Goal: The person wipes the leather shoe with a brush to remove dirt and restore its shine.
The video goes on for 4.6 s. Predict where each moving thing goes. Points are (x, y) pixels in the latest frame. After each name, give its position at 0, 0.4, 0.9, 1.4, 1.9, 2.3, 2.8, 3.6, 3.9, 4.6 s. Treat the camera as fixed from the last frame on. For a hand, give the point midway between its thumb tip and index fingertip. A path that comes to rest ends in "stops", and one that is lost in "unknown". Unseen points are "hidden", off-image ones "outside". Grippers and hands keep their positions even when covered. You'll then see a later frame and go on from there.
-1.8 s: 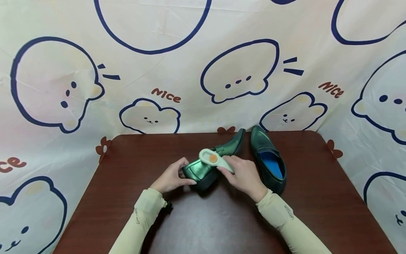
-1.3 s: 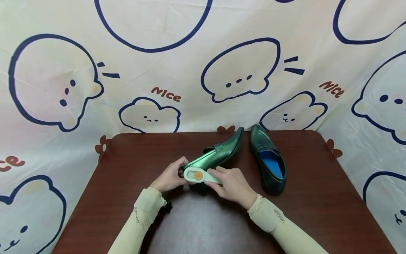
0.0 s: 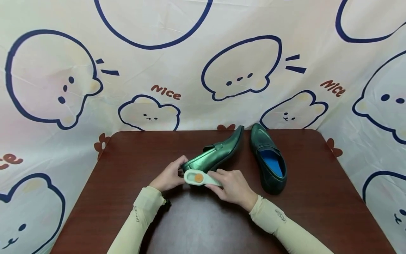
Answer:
pale green shoe brush with orange dot: (202, 179) (217, 166) (220, 164) (207, 172) (233, 152) (231, 152) (202, 167) (217, 151) (214, 152) (207, 161)
left hand: (188, 175) (187, 175) (187, 175) (187, 175) (186, 175) (188, 173) (194, 169) (190, 170) (193, 166) (187, 166)
right hand: (203, 181) (216, 171) (219, 168) (207, 175) (232, 157) (230, 156) (203, 171) (217, 157) (214, 158) (208, 165)

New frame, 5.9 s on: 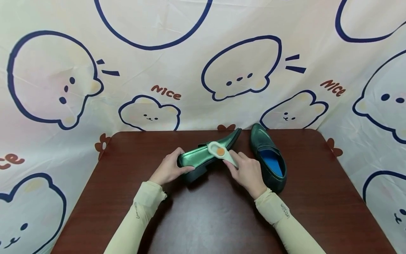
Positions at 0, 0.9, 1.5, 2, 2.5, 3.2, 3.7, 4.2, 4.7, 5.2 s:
pale green shoe brush with orange dot: (222, 153) (242, 136) (215, 157) (239, 139) (234, 143) (213, 153) (232, 141) (249, 131) (223, 149) (228, 145)
right hand: (222, 158) (240, 143) (217, 160) (238, 145) (234, 151) (214, 159) (233, 149) (247, 139) (223, 156) (228, 153)

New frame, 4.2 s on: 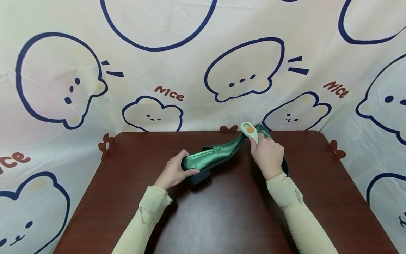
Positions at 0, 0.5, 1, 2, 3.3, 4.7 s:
pale green shoe brush with orange dot: (251, 132) (226, 150) (230, 146) (243, 133) (214, 155) (241, 141)
right hand: (249, 140) (225, 157) (230, 154) (243, 141) (213, 160) (241, 149)

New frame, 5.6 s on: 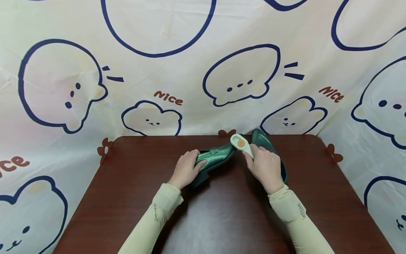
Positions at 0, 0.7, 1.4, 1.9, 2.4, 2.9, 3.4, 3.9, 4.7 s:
pale green shoe brush with orange dot: (242, 145) (217, 157) (230, 151) (242, 141) (216, 157) (238, 145) (234, 147) (224, 155) (230, 153)
left hand: (200, 161) (188, 160) (189, 161) stops
right hand: (243, 151) (218, 166) (230, 159) (241, 149) (218, 165) (237, 152) (235, 156) (224, 161) (228, 159)

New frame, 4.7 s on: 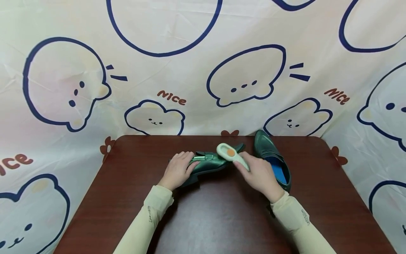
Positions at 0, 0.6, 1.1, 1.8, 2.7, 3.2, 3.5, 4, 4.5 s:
pale green shoe brush with orange dot: (233, 155) (228, 165) (240, 151) (234, 153) (236, 148) (246, 140) (224, 153) (232, 151) (246, 143)
right hand: (231, 160) (228, 167) (240, 155) (233, 156) (236, 153) (244, 147) (225, 157) (231, 155) (246, 147)

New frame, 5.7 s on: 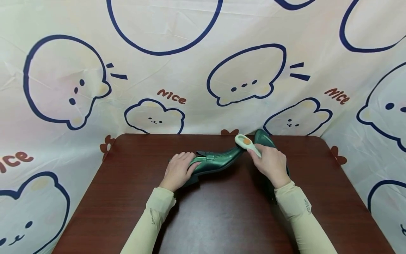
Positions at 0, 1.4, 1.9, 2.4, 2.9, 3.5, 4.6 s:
pale green shoe brush with orange dot: (248, 144) (220, 161) (225, 160) (243, 154) (220, 152) (235, 151) (216, 151)
left hand: (193, 163) (200, 171) stops
right hand: (246, 148) (219, 170) (224, 167) (241, 161) (217, 154) (230, 153) (212, 152)

